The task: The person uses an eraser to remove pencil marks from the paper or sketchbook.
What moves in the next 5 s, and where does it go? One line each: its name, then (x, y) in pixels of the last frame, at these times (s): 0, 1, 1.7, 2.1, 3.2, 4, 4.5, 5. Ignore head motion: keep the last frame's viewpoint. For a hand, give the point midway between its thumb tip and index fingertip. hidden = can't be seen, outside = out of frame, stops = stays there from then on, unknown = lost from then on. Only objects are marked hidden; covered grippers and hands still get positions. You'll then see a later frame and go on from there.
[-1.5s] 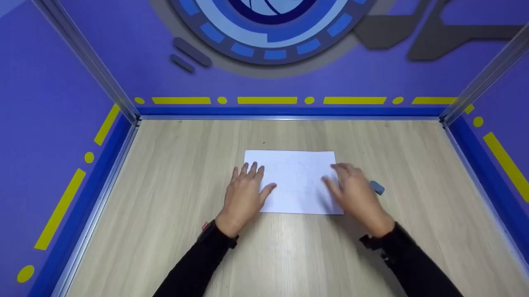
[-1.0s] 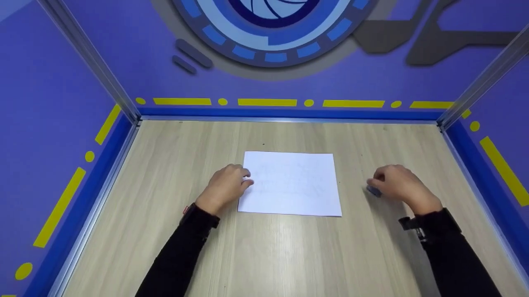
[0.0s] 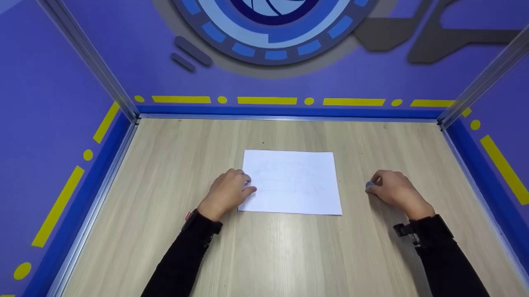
blue-gray eraser: (370, 185) (356, 173) (336, 157) (317, 161) (282, 157) (338, 153) (335, 153) (283, 155)
white sheet of paper: (289, 181) (292, 181) (307, 179) stops
left hand: (256, 188) (262, 191) (279, 191) stops
right hand: (372, 189) (357, 179) (337, 166) (319, 169) (285, 165) (339, 163) (336, 163) (287, 163)

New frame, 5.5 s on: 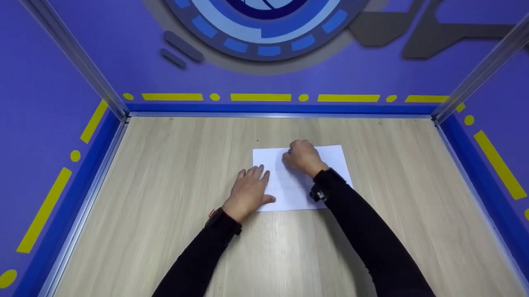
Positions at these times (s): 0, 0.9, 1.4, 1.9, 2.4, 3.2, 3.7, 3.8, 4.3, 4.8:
blue-gray eraser: (290, 151) (335, 149) (282, 152) (279, 153) (322, 148) (340, 148) (290, 152) (281, 151) (286, 151) (329, 147)
right hand: (293, 160) (333, 154) (284, 160) (281, 161) (324, 157) (338, 152) (292, 161) (284, 160) (289, 161) (328, 153)

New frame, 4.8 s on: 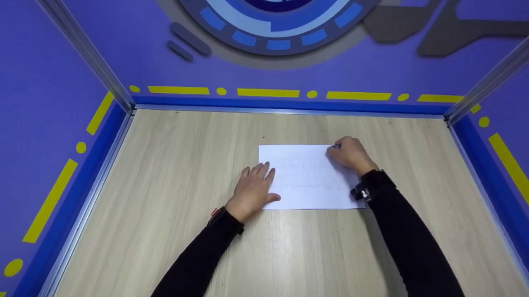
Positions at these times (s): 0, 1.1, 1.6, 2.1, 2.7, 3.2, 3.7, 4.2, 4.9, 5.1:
blue-gray eraser: (336, 146) (324, 147) (302, 147) (337, 146) (355, 149) (331, 147) (339, 145) (349, 148) (277, 155) (281, 155)
right hand: (335, 152) (325, 156) (304, 156) (336, 150) (356, 152) (332, 154) (338, 152) (345, 154) (280, 164) (284, 164)

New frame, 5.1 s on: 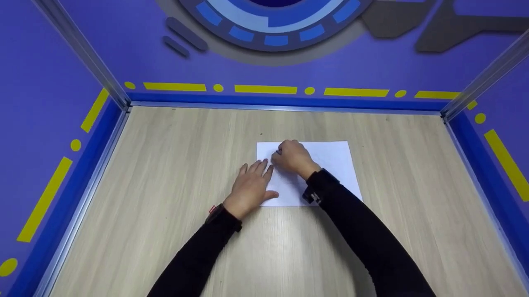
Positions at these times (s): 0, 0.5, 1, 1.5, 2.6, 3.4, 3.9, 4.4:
blue-gray eraser: (279, 152) (318, 151) (344, 153) (297, 153) (337, 153) (307, 153) (274, 154) (316, 154)
right hand: (282, 161) (322, 159) (348, 160) (299, 161) (339, 161) (309, 161) (276, 163) (320, 163)

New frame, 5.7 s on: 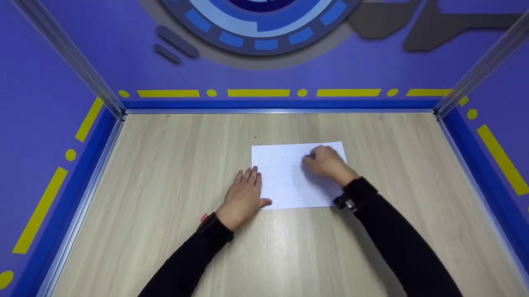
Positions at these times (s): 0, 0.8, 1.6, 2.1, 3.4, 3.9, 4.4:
blue-gray eraser: (311, 156) (280, 159) (344, 158) (326, 158) (287, 159) (337, 159) (337, 156)
right hand: (313, 165) (282, 167) (343, 167) (328, 164) (290, 168) (336, 167) (335, 163)

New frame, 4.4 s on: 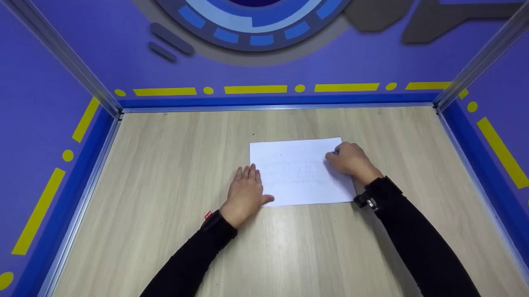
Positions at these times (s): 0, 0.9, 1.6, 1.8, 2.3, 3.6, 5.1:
blue-gray eraser: (336, 152) (277, 150) (332, 149) (341, 149) (339, 147) (310, 149) (263, 158)
right hand: (334, 159) (279, 159) (331, 158) (340, 159) (337, 154) (314, 157) (265, 166)

